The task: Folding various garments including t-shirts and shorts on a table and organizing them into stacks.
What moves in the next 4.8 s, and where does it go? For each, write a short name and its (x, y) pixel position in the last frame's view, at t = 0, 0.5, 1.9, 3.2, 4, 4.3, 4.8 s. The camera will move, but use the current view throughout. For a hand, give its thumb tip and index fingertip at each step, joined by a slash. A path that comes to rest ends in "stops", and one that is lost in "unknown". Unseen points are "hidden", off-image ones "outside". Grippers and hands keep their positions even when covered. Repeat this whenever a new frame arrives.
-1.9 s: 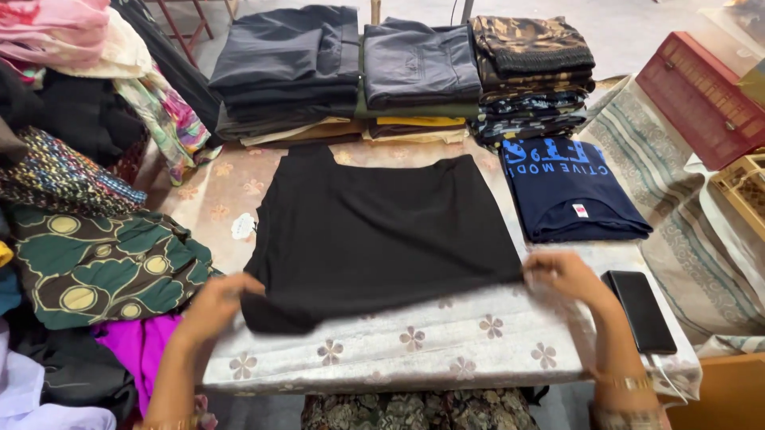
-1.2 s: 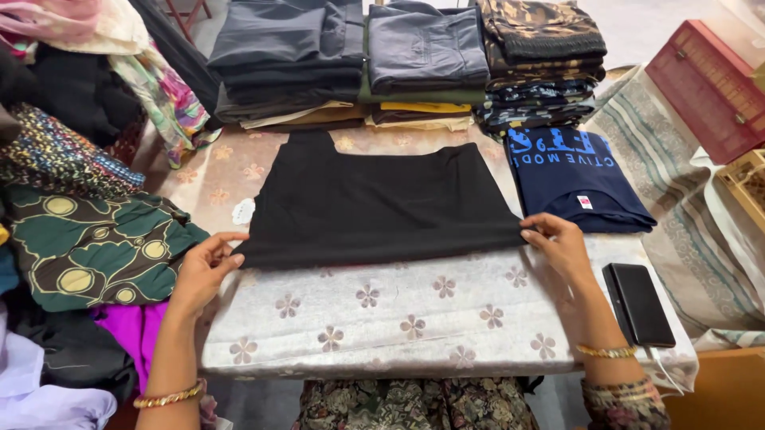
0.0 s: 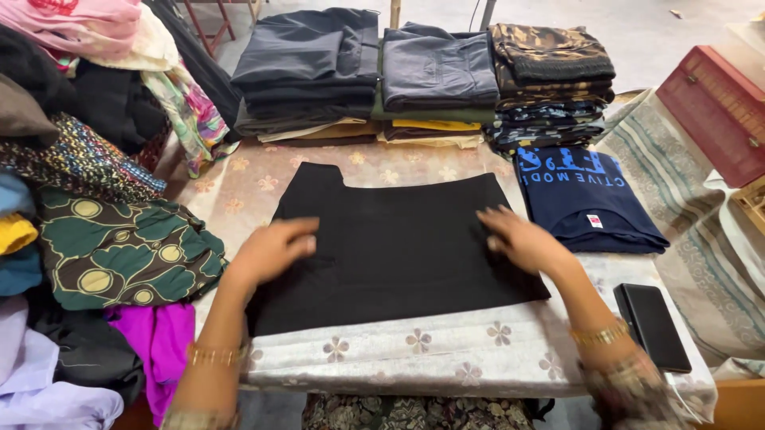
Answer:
black t-shirt: (394, 251) (401, 249) (393, 266) (396, 260) (388, 259) (393, 258) (404, 259)
left hand: (313, 244)/(316, 223) (315, 178)/(295, 163) (271, 224)/(266, 226) (292, 268)/(303, 257) (266, 212)/(262, 206) (278, 219)/(268, 222) (299, 210)/(295, 200)
right hand: (492, 243)/(481, 213) (490, 185)/(479, 174) (500, 220)/(503, 211) (507, 224)/(502, 218) (475, 232)/(467, 209) (476, 233)/(469, 210) (500, 213)/(495, 202)

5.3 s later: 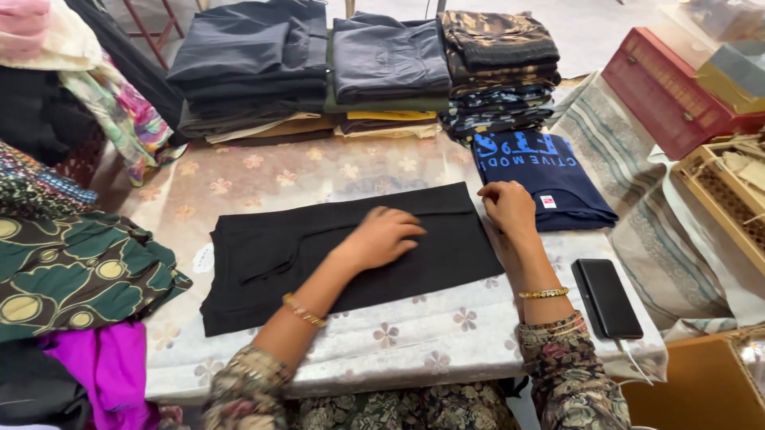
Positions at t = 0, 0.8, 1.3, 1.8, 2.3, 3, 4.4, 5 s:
black t-shirt: (353, 254) (354, 260) (351, 261) (343, 263) (333, 263) (329, 263) (293, 267) (287, 271)
left hand: (413, 247)/(421, 233) (463, 240)/(469, 220) (462, 254)/(466, 211) (436, 227)/(428, 198) (398, 222)/(403, 210) (408, 243)/(410, 220) (232, 311)/(229, 298) (226, 318)/(201, 304)
right hand: (485, 196)/(481, 193) (472, 210)/(475, 198) (462, 230)/(468, 186) (431, 220)/(430, 200) (426, 237)/(418, 221) (423, 238)/(424, 204) (246, 222)/(243, 211) (224, 230)/(224, 217)

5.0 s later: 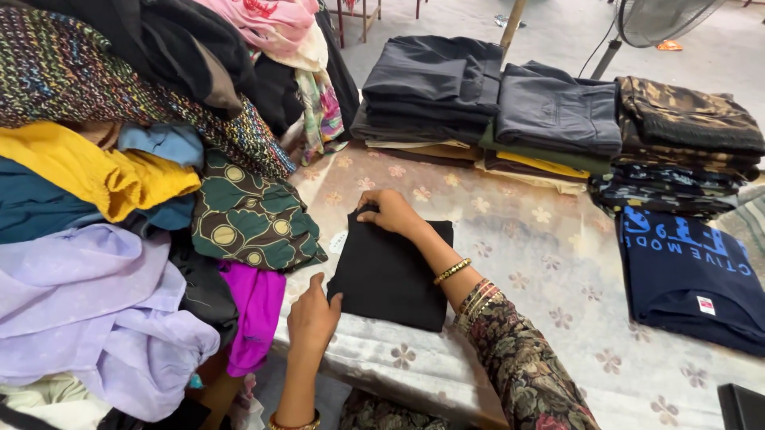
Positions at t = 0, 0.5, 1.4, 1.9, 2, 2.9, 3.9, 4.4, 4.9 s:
black t-shirt: (392, 272) (461, 266) (514, 279) (510, 279) (509, 279) (525, 282) (509, 295) (520, 268) (524, 267)
left hand: (339, 295)/(322, 275) (392, 246)/(387, 233) (469, 219)/(468, 214) (473, 234)/(469, 197) (469, 236)/(472, 199) (462, 292)/(468, 258) (477, 252)/(468, 230) (478, 234)/(482, 199) (476, 268)/(491, 227)
right hand: (359, 219)/(361, 208) (510, 218)/(518, 210) (572, 253)/(572, 247) (553, 257)/(565, 230) (551, 261)/(562, 232) (570, 323)/(573, 286) (542, 266)/(557, 250) (560, 253)/(575, 227) (549, 296)/(545, 243)

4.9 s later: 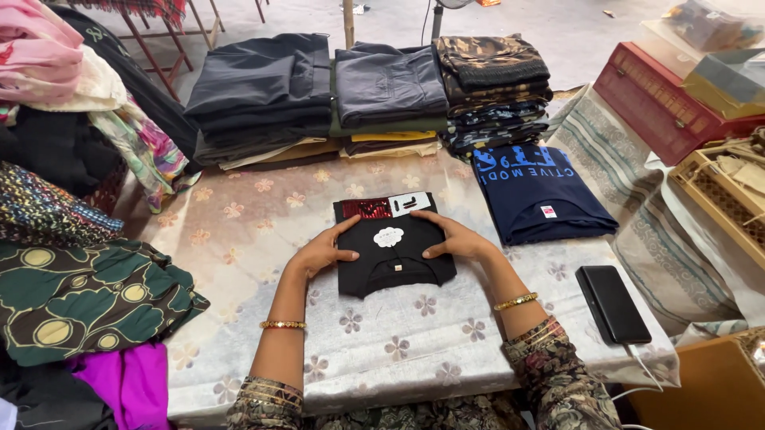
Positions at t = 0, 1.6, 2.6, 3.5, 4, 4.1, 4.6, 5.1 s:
black t-shirt: (392, 244) (549, 189) (556, 189) stops
lavender garment: (6, 412) (6, 412) (6, 412) (6, 412) (6, 412) (6, 412) (6, 412) outside
left hand: (358, 260)/(360, 216) (533, 220)/(543, 185) unknown
right hand: (427, 259)/(409, 214) (566, 216)/(566, 183) (391, 250)/(382, 221) (389, 243)/(382, 220) (389, 241)/(383, 218) (389, 240)/(383, 217) (387, 241)/(382, 218) (386, 245)/(386, 204)

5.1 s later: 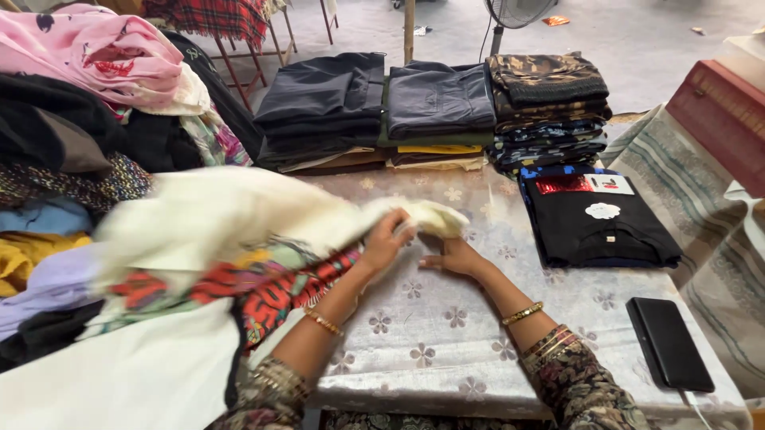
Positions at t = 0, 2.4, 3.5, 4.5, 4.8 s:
cream graphic t-shirt: (263, 239) (365, 265) (363, 260) (369, 244) (420, 226)
lavender garment: (48, 293) (80, 296) hidden (113, 325) (113, 325)
white garment with black trim: (126, 376) (35, 383) outside stops
left hand: (411, 224)/(409, 218) (179, 392)/(169, 362) unknown
right hand: (417, 262)/(420, 222) (458, 245)/(439, 222) (466, 246)/(462, 238) (513, 182)/(513, 177) (615, 119)/(594, 107)

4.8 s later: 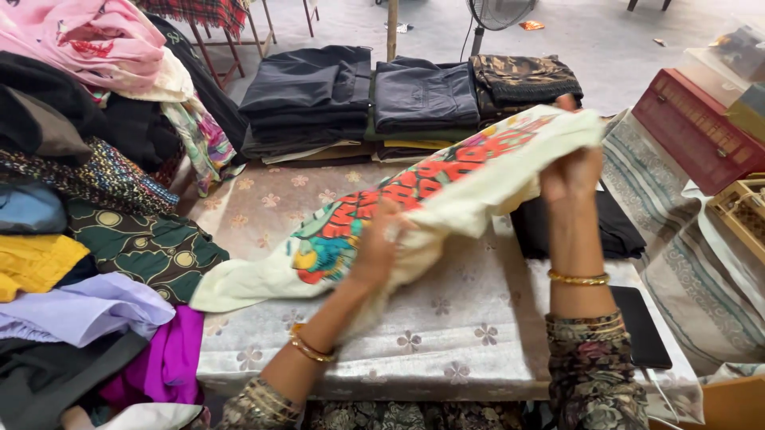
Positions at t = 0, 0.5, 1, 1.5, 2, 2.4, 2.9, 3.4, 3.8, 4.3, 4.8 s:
cream graphic t-shirt: (406, 215) (508, 203) (553, 207) (420, 259) (403, 268) (397, 267) (391, 268) (385, 230) (385, 228) (390, 229) (398, 236)
left hand: (410, 227)/(409, 222) (479, 254)/(478, 237) (489, 251)/(503, 242) (276, 338)/(283, 324) (359, 295)/(363, 263) (277, 275)/(276, 257) (286, 365)/(289, 348) (267, 253)/(263, 224) (243, 280)/(241, 253) (228, 262)/(227, 242) (251, 283)/(243, 260)
right hand: (592, 117)/(574, 106) (723, 89)/(694, 64) outside (272, 210)/(257, 184) (436, 219)/(422, 201) (533, 268)/(525, 257) (528, 372)/(526, 355) (504, 245)/(515, 205) (535, 263)/(537, 229) (555, 253)/(571, 217) (549, 272)/(552, 230)

